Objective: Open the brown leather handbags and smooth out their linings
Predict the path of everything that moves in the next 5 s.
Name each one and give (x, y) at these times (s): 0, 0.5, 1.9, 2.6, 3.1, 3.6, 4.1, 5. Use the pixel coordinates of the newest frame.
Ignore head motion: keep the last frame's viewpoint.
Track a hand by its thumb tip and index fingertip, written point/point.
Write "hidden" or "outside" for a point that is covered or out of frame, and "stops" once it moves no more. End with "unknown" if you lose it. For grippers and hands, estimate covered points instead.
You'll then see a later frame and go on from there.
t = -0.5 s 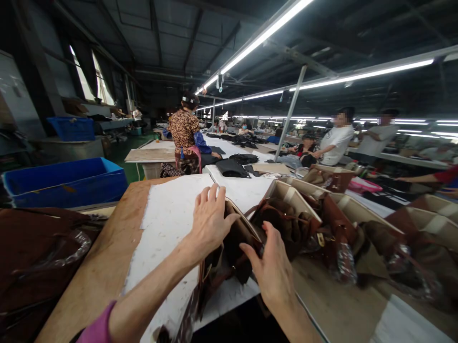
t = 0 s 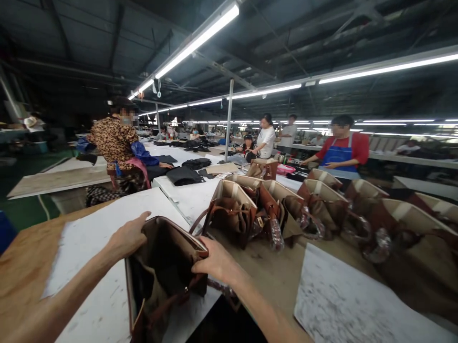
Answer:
brown leather handbag with olive lining: (166, 281) (160, 284) (156, 290) (153, 294) (160, 287) (144, 299) (158, 292) (165, 275)
right hand: (195, 272)/(193, 252) (205, 253)/(200, 246) (194, 275)/(185, 262) (193, 283)/(187, 270) (193, 285)/(186, 270) (195, 276)/(186, 265) (192, 255)/(183, 242) (196, 255)/(188, 243)

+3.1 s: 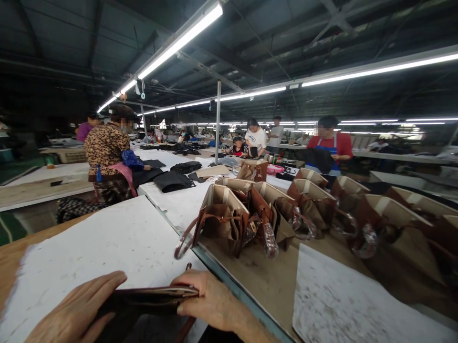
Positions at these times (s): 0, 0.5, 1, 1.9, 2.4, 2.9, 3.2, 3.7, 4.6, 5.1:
brown leather handbag with olive lining: (140, 322) outside (136, 331) (146, 305) (145, 307) (143, 308) (142, 308) (142, 310) (140, 316) (143, 309)
left hand: (105, 305)/(121, 278) (111, 303)/(127, 274) (115, 293)/(137, 267) (140, 283)/(139, 282) (130, 282)/(129, 285) (127, 285)/(127, 286) (125, 286)/(127, 285) (124, 287)/(127, 288) stops
right hand: (179, 316)/(170, 298) (182, 303)/(172, 290) (178, 276)/(169, 260) (183, 275)/(174, 261) (183, 277)/(173, 261) (183, 278)/(173, 262) (183, 278)/(173, 262) (183, 279)/(173, 263) stops

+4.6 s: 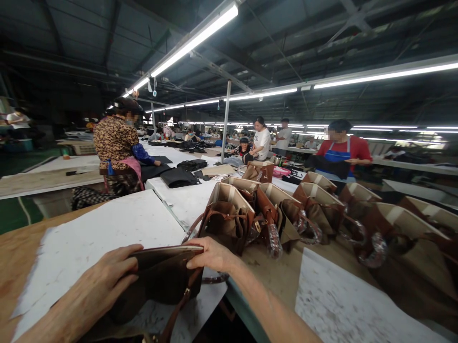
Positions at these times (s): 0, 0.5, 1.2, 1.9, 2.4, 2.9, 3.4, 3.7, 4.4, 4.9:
brown leather handbag with olive lining: (150, 298) (152, 293) (151, 297) (153, 305) (152, 301) (152, 299) (153, 300) (153, 303) (152, 305) (150, 308)
left hand: (135, 273)/(136, 275) (135, 272)/(136, 274) (134, 273)/(138, 273) (136, 264)/(140, 268) (139, 256)/(137, 266) (140, 251)/(138, 258) (140, 247)/(139, 252) (138, 248)/(136, 250) (140, 245)/(136, 246) (143, 246)/(147, 242)
right hand: (190, 271)/(182, 257) (189, 271)/(180, 256) (189, 271)/(179, 255) (191, 258)/(182, 245) (191, 247)/(189, 240) (186, 241)/(185, 234) (185, 237)/(184, 237) (185, 238)/(184, 238) (184, 240)/(184, 240) (176, 236)/(176, 238)

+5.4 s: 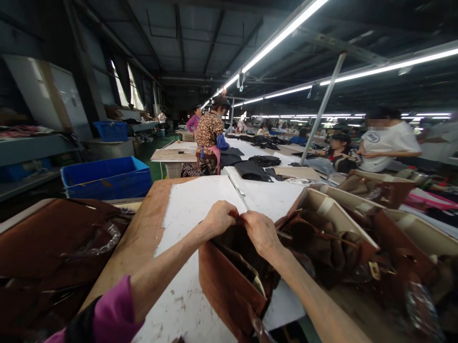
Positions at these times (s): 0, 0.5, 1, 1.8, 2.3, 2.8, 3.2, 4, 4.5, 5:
brown leather handbag with olive lining: (237, 279) (237, 278) (242, 271) (248, 290) (244, 298) (246, 297) (247, 299) (243, 293) stops
left hand: (236, 223)/(239, 222) (235, 225)/(239, 224) (236, 225)/(239, 223) (238, 229)/(242, 229) (244, 232)/(249, 232) (230, 240)/(230, 209) (225, 230)/(234, 218) (227, 221)/(229, 221) (234, 221)/(237, 222) (233, 221)/(236, 223)
right hand: (244, 221)/(242, 225) (258, 229)/(259, 238) (281, 239)/(279, 236) (291, 253)/(288, 262) (267, 246)/(267, 243) (254, 233)/(258, 235) (255, 233)/(258, 235) (251, 232)/(255, 236) (252, 231)/(256, 235) (241, 222)/(243, 224)

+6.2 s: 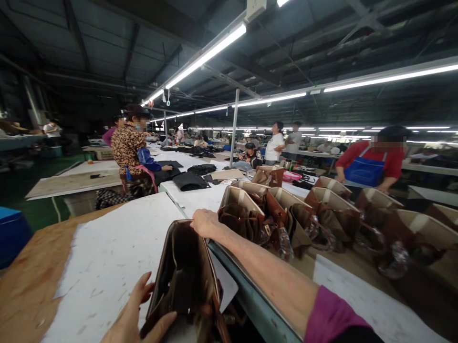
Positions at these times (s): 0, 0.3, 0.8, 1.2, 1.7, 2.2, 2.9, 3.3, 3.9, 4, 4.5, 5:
brown leather handbag with olive lining: (185, 286) (174, 287) (159, 284) (154, 287) (158, 288) (159, 286) (160, 285) (160, 285) (161, 285) (163, 283) (164, 281) (169, 281)
right hand: (192, 225)/(197, 223) (199, 224)/(203, 228) (199, 234)/(205, 240) (182, 243)/(170, 236) (173, 237)/(175, 241) (176, 235)/(179, 238) (175, 233)/(181, 235) (176, 232)/(181, 234) (175, 231)/(181, 232) (176, 231)/(181, 232) (178, 231)/(181, 230) (196, 244)/(198, 242)

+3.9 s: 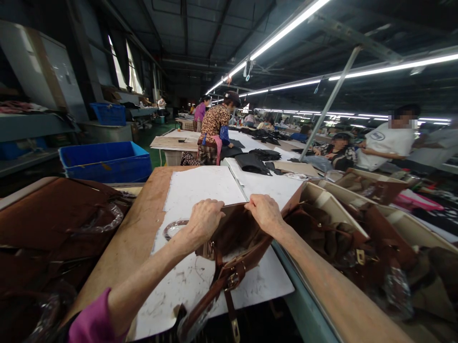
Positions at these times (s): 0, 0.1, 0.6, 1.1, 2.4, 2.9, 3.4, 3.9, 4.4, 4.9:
brown leather handbag with olive lining: (232, 244) (233, 244) (233, 242) (237, 245) (231, 258) (234, 252) (238, 250) (239, 250) (235, 248) (233, 254)
left hand: (223, 213)/(221, 213) (230, 213)/(228, 212) (241, 208)/(240, 208) (245, 209)/(249, 207) (251, 210)/(249, 214) (251, 208)/(250, 216) (252, 210)/(252, 219) (244, 213)/(242, 220) unknown
right hand: (248, 205)/(252, 208) (248, 205)/(253, 208) (251, 206)/(253, 206) (268, 227)/(269, 226) (261, 212)/(259, 214) (257, 213)/(257, 213) (261, 214)/(257, 215) (257, 213)/(257, 215) (256, 213)/(256, 217) (256, 211)/(259, 219)

